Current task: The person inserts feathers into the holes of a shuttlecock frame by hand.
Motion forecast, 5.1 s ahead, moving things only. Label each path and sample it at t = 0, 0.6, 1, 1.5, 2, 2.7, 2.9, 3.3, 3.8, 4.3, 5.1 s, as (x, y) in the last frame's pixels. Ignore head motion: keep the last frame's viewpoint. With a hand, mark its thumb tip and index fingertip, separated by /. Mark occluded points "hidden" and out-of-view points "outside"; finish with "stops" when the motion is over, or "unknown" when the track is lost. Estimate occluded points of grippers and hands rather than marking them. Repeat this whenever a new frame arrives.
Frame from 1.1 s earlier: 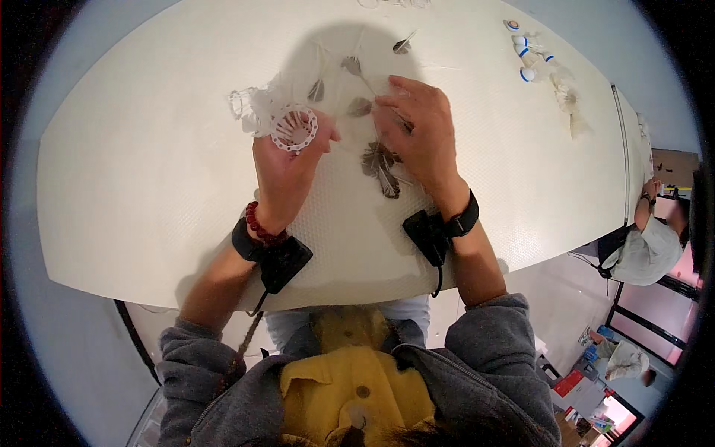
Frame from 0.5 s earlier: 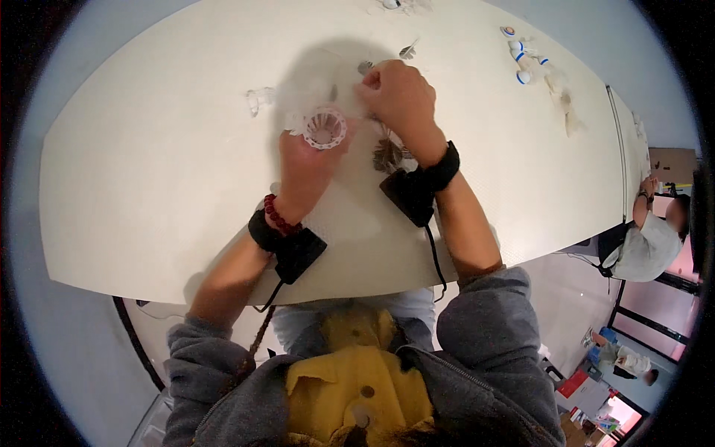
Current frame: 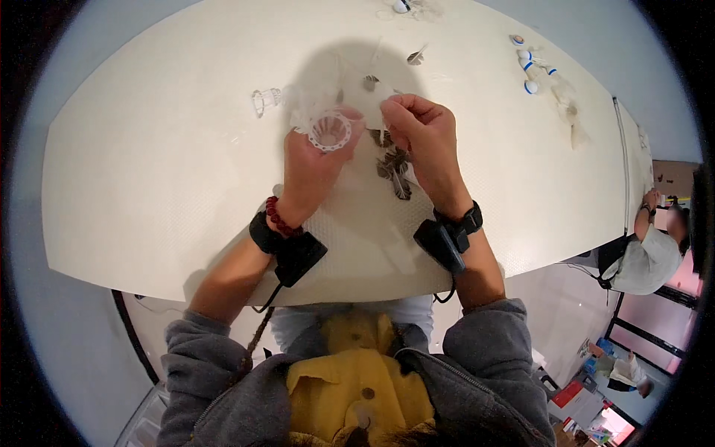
white plastic shuttlecock frame with feathers: (330, 132) (345, 143) (339, 139) (339, 152) (358, 178) (363, 184) (364, 184) (360, 181) (326, 136) (326, 142) (322, 144)
white feather: (378, 116) (388, 109) (401, 111) (393, 115) hidden hidden hidden hidden hidden hidden hidden
left hand: (360, 125)/(353, 119) (375, 142)/(373, 137) (373, 140)/(370, 135) (369, 150)/(362, 136) (386, 176)/(380, 148) (387, 185)/(383, 161) (389, 183)/(384, 159) (389, 183)/(383, 163) (359, 130)/(352, 120) (362, 134)/(358, 134) (359, 130)/(355, 126)
right hand: (387, 104)/(381, 114) (378, 114)/(378, 124) (397, 104)/(392, 118) (387, 110)/(384, 118) (420, 98)/(429, 91) (359, 83)/(371, 74) (378, 91)/(386, 88) (353, 87)/(358, 83) (384, 112)/(381, 114) (380, 123)/(374, 118) (382, 122)/(372, 117)

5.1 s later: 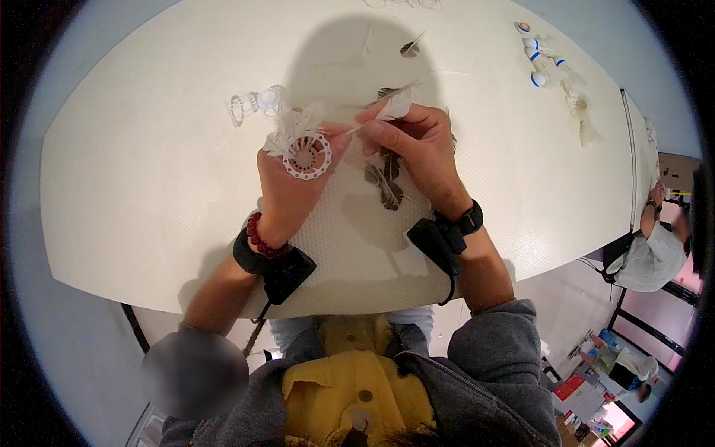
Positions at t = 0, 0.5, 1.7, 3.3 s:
white plastic shuttlecock frame with feathers: (306, 154) (305, 154) (313, 151) (351, 162)
white feather: (388, 112) (390, 112) (389, 114) (379, 123)
left hand: (345, 138)/(342, 133) (347, 140)/(344, 138) (352, 142)/(347, 142) (360, 171)/(351, 123)
right hand: (370, 129)/(360, 121) (374, 128)/(362, 119) (409, 103)/(392, 106) (364, 143)/(377, 137)

